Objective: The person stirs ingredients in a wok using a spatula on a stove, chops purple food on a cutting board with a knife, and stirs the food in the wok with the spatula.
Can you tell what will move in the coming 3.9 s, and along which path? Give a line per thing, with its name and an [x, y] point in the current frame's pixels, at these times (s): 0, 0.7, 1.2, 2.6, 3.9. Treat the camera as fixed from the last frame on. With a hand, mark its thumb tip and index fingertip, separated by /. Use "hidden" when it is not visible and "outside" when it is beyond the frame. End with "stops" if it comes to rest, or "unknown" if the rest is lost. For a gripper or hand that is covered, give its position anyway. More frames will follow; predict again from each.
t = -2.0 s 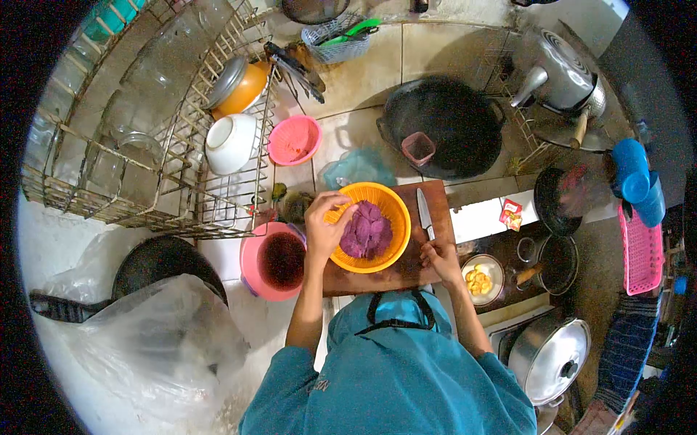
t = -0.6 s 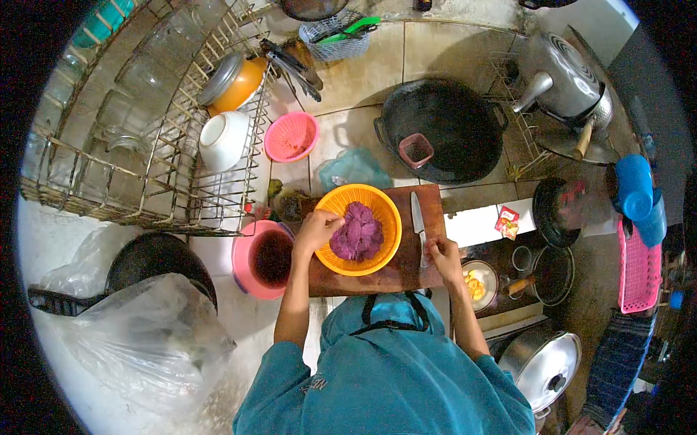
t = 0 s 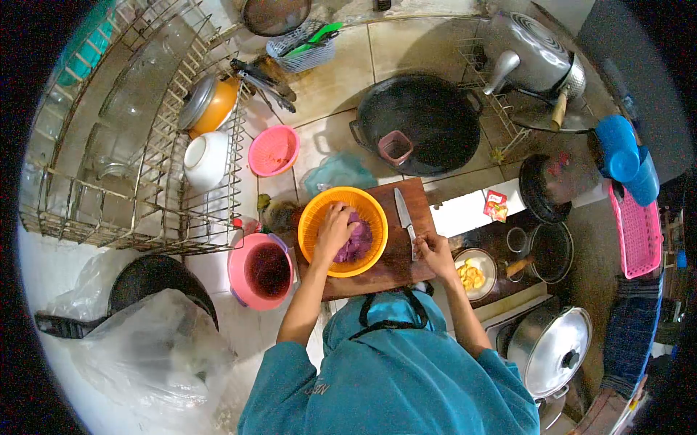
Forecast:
kitchen knife: [406, 217] [406, 218] [405, 218] [441, 246] [413, 235]
purple food piece: hidden [326, 220] [327, 222] [418, 234] [405, 230]
left hand: [356, 223]/[353, 209] [333, 218]/[332, 213] [323, 219]/[319, 210] [416, 235]/[419, 228] [403, 240]/[405, 227]
right hand: [419, 241]/[416, 244] [417, 242]/[414, 247] [413, 246]/[410, 250] [436, 251]/[444, 240] [422, 267]/[422, 237]

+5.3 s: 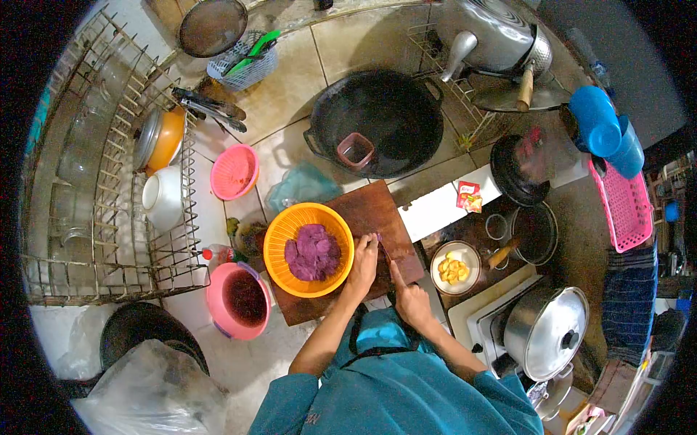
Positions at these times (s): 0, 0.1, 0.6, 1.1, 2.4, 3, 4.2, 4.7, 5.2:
kitchen knife: [387, 254] [387, 254] [381, 249] [378, 247] [381, 247] [403, 246] [388, 226] stops
purple food piece: [374, 238] [374, 237] [374, 240] [374, 238] [375, 241] [376, 241] [380, 239] [349, 241] [311, 243]
left hand: [371, 248]/[372, 234] [372, 248]/[372, 234] [371, 255]/[371, 240] [370, 255]/[371, 238] [372, 260]/[372, 242] [379, 243]/[371, 231] [382, 239]/[382, 234] [379, 239]/[378, 238] [307, 238]/[309, 230]
right hand: [402, 294]/[399, 261] [404, 293]/[400, 259] [397, 280]/[392, 250] [393, 280]/[388, 248] [393, 281]/[388, 252] [406, 268]/[412, 244] [400, 253]/[406, 232] [400, 256]/[406, 236] [391, 251]/[393, 236]

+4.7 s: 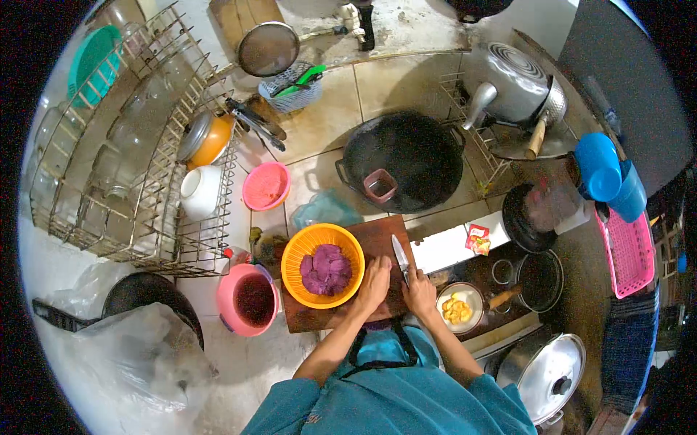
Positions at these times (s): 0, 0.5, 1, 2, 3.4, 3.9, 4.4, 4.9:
purple food piece: [360, 263] [327, 257] [313, 265] [308, 261] hidden hidden hidden hidden
left hand: [388, 265]/[387, 265] [324, 252]/[327, 246] [309, 258]/[312, 255] [303, 258]/[308, 255] [308, 264]/[306, 261] [298, 272]/[296, 266] [304, 297]/[323, 281] [436, 426]/[457, 420]
right hand: [405, 284]/[413, 267] [397, 277]/[401, 263] [319, 271]/[323, 265] [335, 269]/[335, 262] [388, 193]/[399, 189] [390, 184]/[397, 182] [480, 304]/[470, 269] outside

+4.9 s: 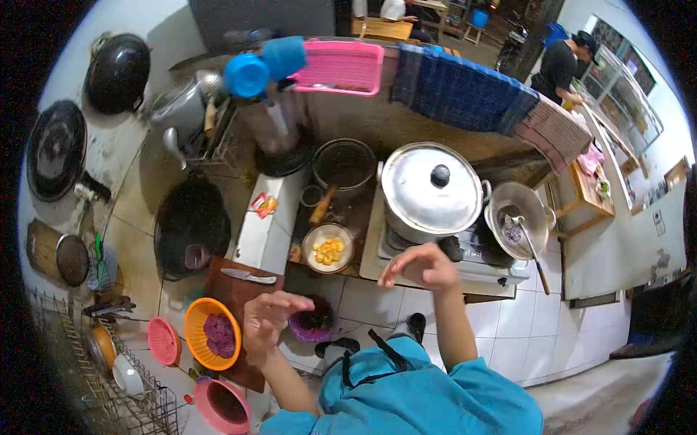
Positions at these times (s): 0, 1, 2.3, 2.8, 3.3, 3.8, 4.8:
dark pot holder cloth: [451, 248] [451, 248] [472, 263] [475, 258] [480, 243] [474, 224] [486, 214]
long metal spatula: [530, 248] [530, 248] [530, 245] [530, 244] [540, 240] [554, 244] [563, 237]
left hand: [267, 320]/[292, 301] [458, 262]/[447, 256] [467, 264]/[473, 258] [466, 259]/[474, 252] [473, 243]/[480, 237] [473, 224]/[469, 220] [491, 210]/[476, 209]
right hand: [429, 275]/[394, 270] [541, 280]/[541, 274] [541, 274]/[547, 269] [542, 274]/[545, 271] [551, 266]/[555, 265] [568, 272]/[570, 274] [582, 255]/[584, 252]

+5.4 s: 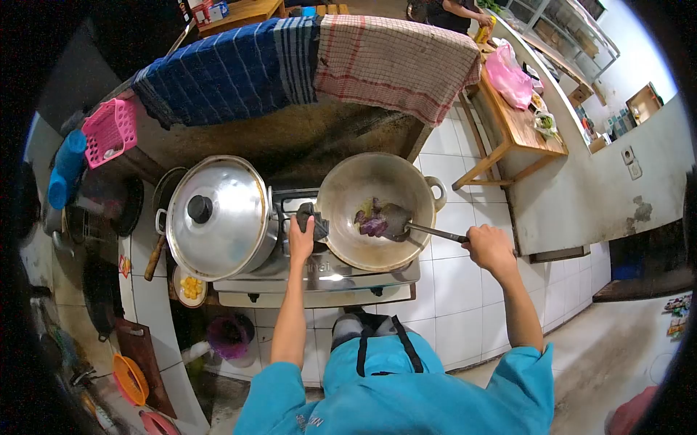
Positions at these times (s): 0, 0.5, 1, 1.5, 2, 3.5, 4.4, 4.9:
long metal spatula: [426, 229] [438, 227] [433, 225] [437, 227] [432, 234] [424, 238] [423, 237] [400, 244]
left hand: [313, 217]/[295, 213] [314, 215]/[298, 211] [313, 214]/[300, 215] [309, 211]/[295, 210] [314, 212]/[303, 209] [314, 213]/[311, 215] [309, 215]/[299, 216] [314, 218]/[306, 217]
right hand: [470, 247]/[478, 245] [479, 243]/[485, 240] [475, 241]/[481, 236] [476, 241]/[484, 238] [472, 249]/[478, 244] [462, 258]/[472, 255] [462, 259]/[469, 256] [434, 274]/[446, 276]

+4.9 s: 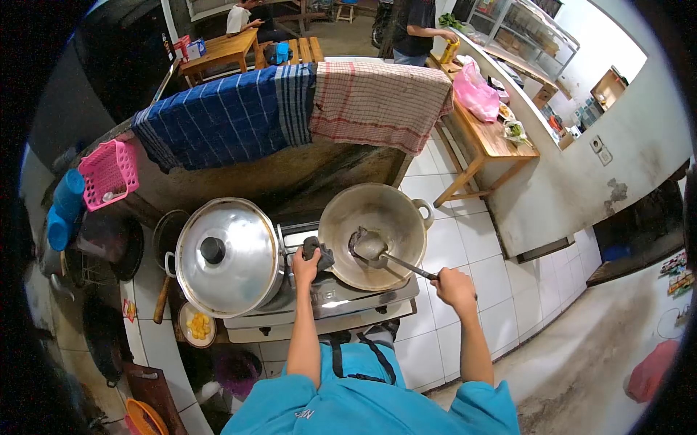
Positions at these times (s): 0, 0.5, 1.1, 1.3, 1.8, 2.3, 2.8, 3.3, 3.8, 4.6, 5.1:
long metal spatula: [401, 262] [426, 264] [416, 258] [409, 255] [421, 253] [413, 253] [419, 251] [414, 252] [419, 253] [420, 256] [416, 252]
right hand: [435, 284]/[445, 284] [452, 278]/[462, 276] [450, 272]/[459, 269] [445, 272]/[454, 270] [450, 272]/[459, 271] [447, 275]/[455, 272] [451, 271]/[460, 271] [447, 272]/[455, 272] stops

